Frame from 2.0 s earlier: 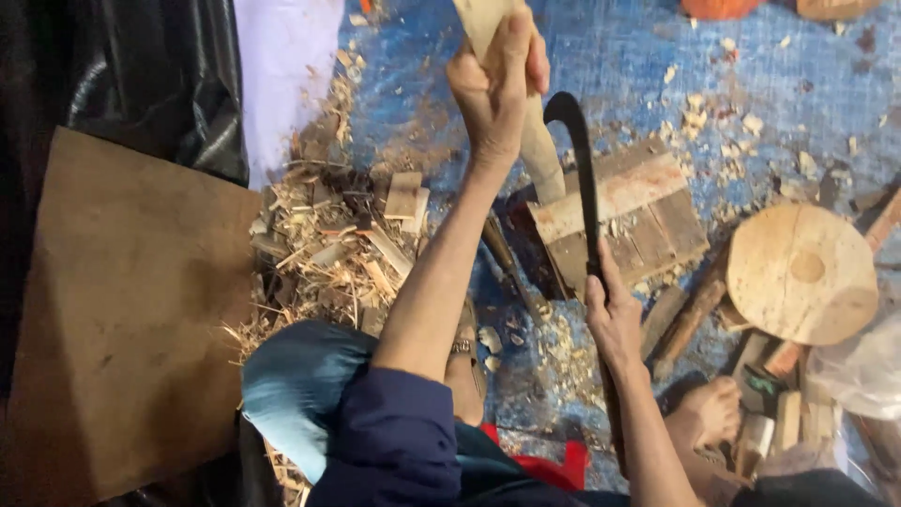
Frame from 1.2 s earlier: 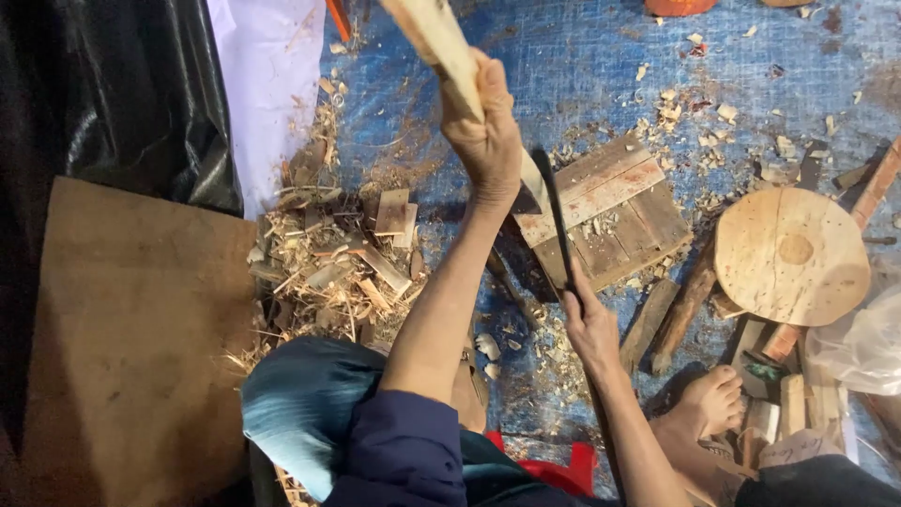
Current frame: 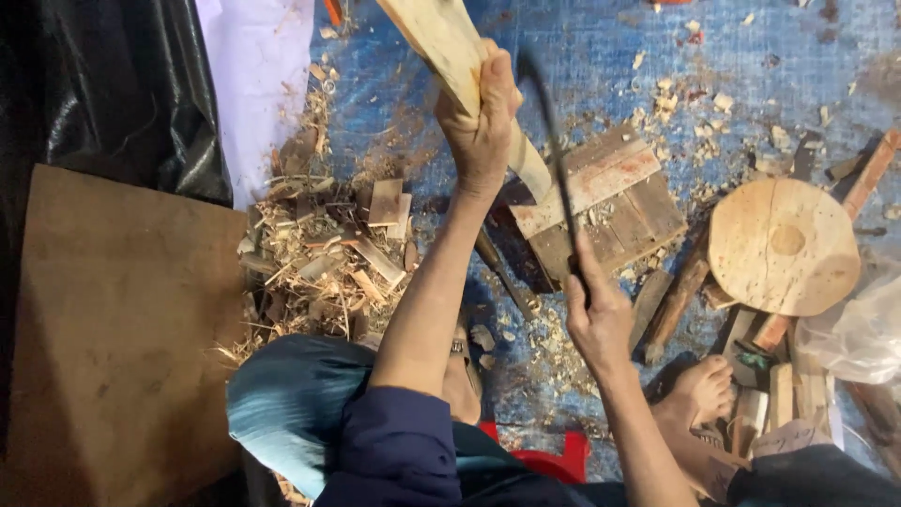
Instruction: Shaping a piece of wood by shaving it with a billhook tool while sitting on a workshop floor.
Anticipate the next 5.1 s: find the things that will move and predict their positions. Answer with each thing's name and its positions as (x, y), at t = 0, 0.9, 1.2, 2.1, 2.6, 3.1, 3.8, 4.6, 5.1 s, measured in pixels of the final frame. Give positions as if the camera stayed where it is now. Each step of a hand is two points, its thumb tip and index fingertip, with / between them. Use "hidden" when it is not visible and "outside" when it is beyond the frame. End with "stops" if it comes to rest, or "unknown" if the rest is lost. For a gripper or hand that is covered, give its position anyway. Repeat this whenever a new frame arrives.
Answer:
pale wooden slat: (473, 85) (492, 88) (488, 91) (476, 91) (472, 91) (476, 90) (465, 99) (453, 93) (448, 83)
dark long-handled billhook: (576, 253) (597, 255) (597, 256) (601, 254) (601, 254) (603, 256) (579, 283) (586, 252) (590, 245)
left hand: (505, 70)/(505, 55) (509, 66)/(522, 96) (509, 67)/(523, 95) (501, 78)/(514, 104) (498, 82)/(510, 118) (508, 83)/(516, 109) (490, 87)/(503, 109) (484, 82)/(498, 119) (477, 80)/(493, 112)
right hand: (568, 282)/(579, 238) (590, 283)/(600, 247) (596, 281)/(609, 238) (598, 276)/(614, 233) (595, 277)/(609, 235) (591, 276)/(606, 233) (578, 290)/(579, 254) (581, 268)/(597, 226) (583, 269)/(598, 225)

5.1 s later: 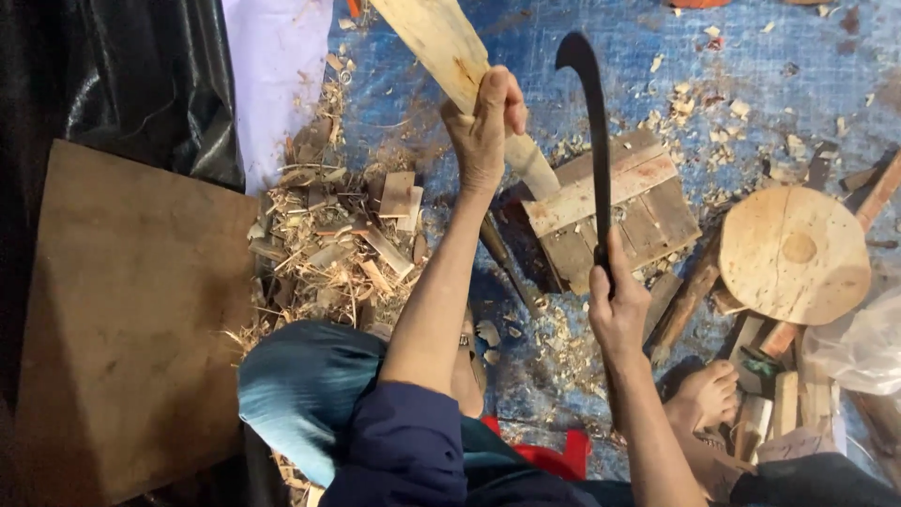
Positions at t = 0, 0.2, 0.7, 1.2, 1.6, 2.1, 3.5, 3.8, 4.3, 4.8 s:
pale wooden slat: (473, 85) (469, 88) (470, 93) (454, 108) (436, 118) (442, 116) (479, 109) (472, 106) (482, 95) (484, 111)
dark long-handled billhook: (602, 251) (587, 283) (585, 283) (575, 264) (587, 279) (577, 268) (601, 265) (595, 280) (585, 262) (590, 268)
left hand: (502, 82)/(515, 115) (500, 84)/(512, 115) (496, 82)/(511, 114) (477, 88)/(498, 114) (463, 97)/(481, 118) (474, 96)/(483, 120) (515, 87)/(522, 113) (506, 87)/(516, 111) (521, 88)/(530, 108) (520, 89)/(526, 121)
right hand: (594, 275)/(611, 232) (581, 292)/(587, 256) (578, 290)/(588, 254) (574, 278)/(577, 239) (577, 287)/(579, 248) (567, 284)/(571, 242) (597, 282)/(614, 236) (585, 291)/(596, 249) (585, 287)/(593, 245) (589, 283)/(603, 237)

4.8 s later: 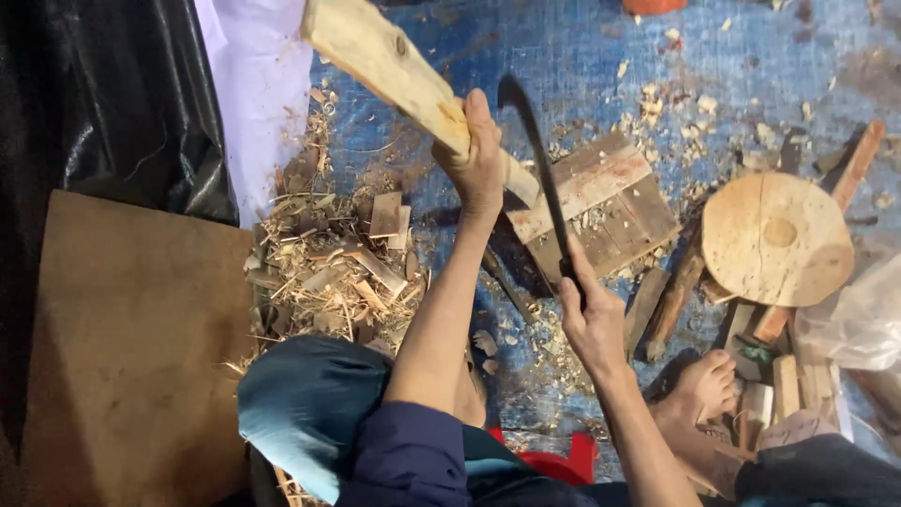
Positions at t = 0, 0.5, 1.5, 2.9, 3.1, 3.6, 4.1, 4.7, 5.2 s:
pale wooden slat: (448, 120) (442, 115) (432, 115) (434, 106) (432, 95) (444, 115) (439, 97) (437, 88) (414, 99)
dark long-handled billhook: (567, 265) (570, 260) (564, 255) (580, 259) (574, 278) (569, 283) (566, 268) stops
left hand: (480, 97)/(489, 126) (478, 94)/(489, 118) (470, 96)/(479, 119) (476, 91)/(477, 122) (477, 88)/(477, 111) (483, 96)/(487, 117) (477, 79)/(482, 104) (474, 76)/(481, 94) (452, 83)/(458, 107)
right hand: (567, 279)/(577, 233) (567, 279)/(579, 232) (562, 275)/(568, 236) (576, 277)/(585, 239) (571, 292)/(575, 259) (566, 290)/(571, 255) (565, 279)/(570, 245) (572, 287)/(575, 253) (567, 280)/(569, 245)

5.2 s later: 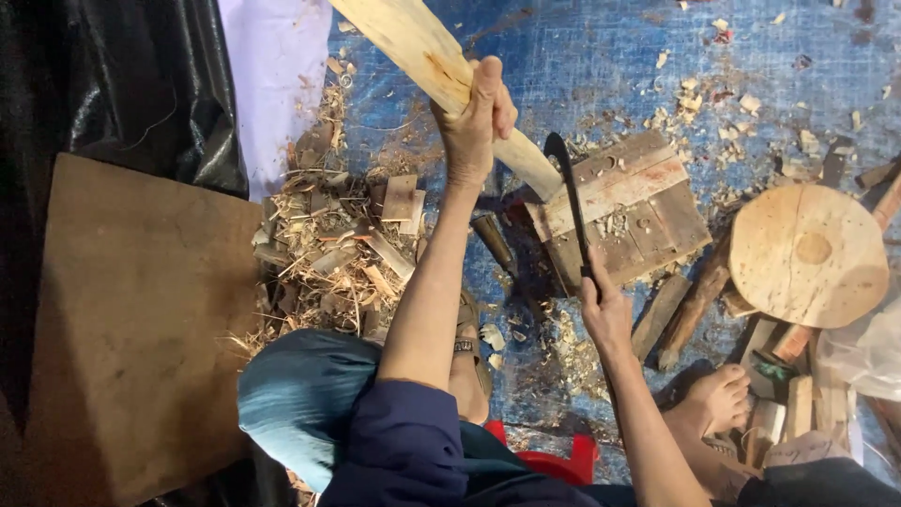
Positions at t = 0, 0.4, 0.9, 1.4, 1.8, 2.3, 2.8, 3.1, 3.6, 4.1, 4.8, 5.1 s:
pale wooden slat: (450, 82) (446, 77) (469, 81) (446, 92) (443, 95) (435, 86) (437, 86) (437, 96) (446, 102) (449, 88) (456, 100) (453, 97)
dark long-handled billhook: (587, 270) (583, 272) (578, 272) (576, 272) (572, 279) (591, 266) (579, 277) (574, 279) (581, 279) (578, 276) (573, 288) (569, 288)
left hand: (493, 67)/(495, 93) (491, 66)/(489, 96) (508, 87)/(516, 90) (437, 30)/(430, 28) (431, 31)/(440, 38) (404, 30)/(422, 36) (414, 34)/(430, 46) (403, 38)/(424, 49) (413, 35)/(426, 47) (421, 35)/(437, 42) (419, 36)/(438, 41) (410, 36)/(434, 43)
right hand: (585, 280)/(590, 244) (587, 285)/(592, 250) (574, 284)/(585, 248) (574, 289)/(585, 248) (573, 293)/(580, 252) (586, 293)/(601, 248) (575, 299)/(583, 258) (574, 296)/(583, 256) (575, 295)/(590, 257) (574, 299)/(582, 260) (577, 304)/(581, 265) (574, 303)/(579, 267)

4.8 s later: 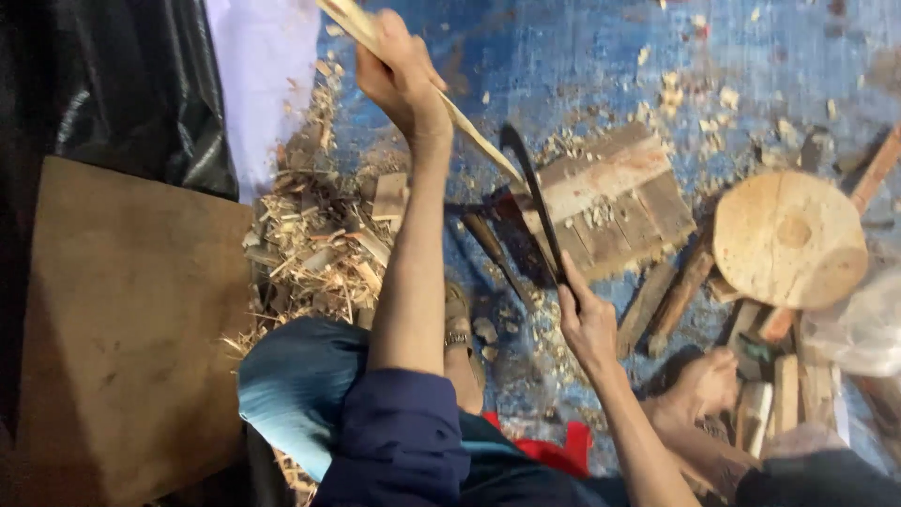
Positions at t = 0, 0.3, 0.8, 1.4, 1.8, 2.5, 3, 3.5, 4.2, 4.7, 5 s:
pale wooden slat: (429, 87) (426, 84) (429, 81) (425, 85) (419, 81) (443, 80) (467, 83) (471, 93) stops
dark long-handled billhook: (560, 275) (556, 275) (564, 273) (569, 270) (566, 270) (563, 267) (564, 274) (563, 266) (573, 261) (560, 268) (575, 258)
left hand: (387, 22)/(408, 26) (377, 21)/(404, 28) (391, 20)/(416, 38) (378, 18)/(397, 5) (379, 17)/(404, 28) (475, 53)/(458, 61) (452, 27)/(452, 35) (453, 36)/(451, 44) (449, 32)/(449, 38) stops

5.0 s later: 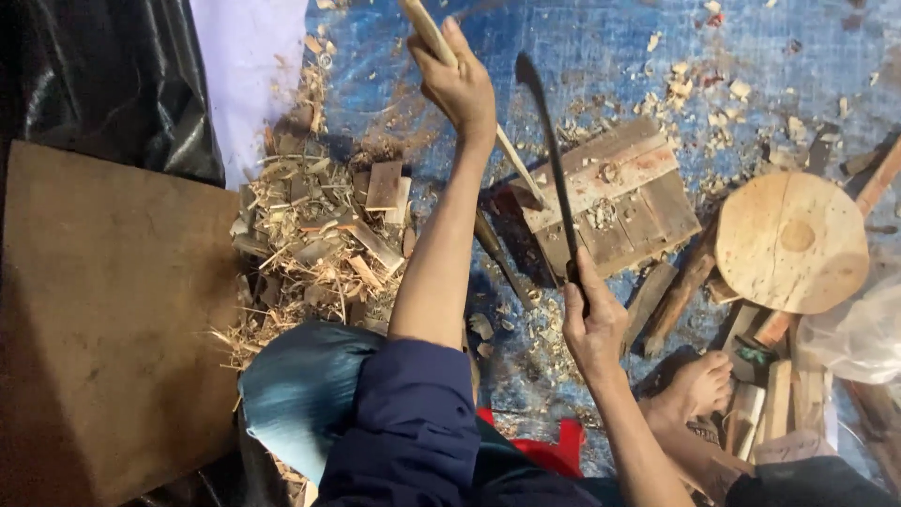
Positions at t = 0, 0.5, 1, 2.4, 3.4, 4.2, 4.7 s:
dark long-handled billhook: (574, 269) (565, 282) (563, 285) (568, 280) (569, 284) (577, 261) (573, 278)
left hand: (448, 28)/(449, 32) (449, 23)/(448, 29) (430, 24)/(430, 31) (455, 7)/(452, 9) (452, 3)/outside (437, 13)/(427, 8) (427, 22)/(422, 32)

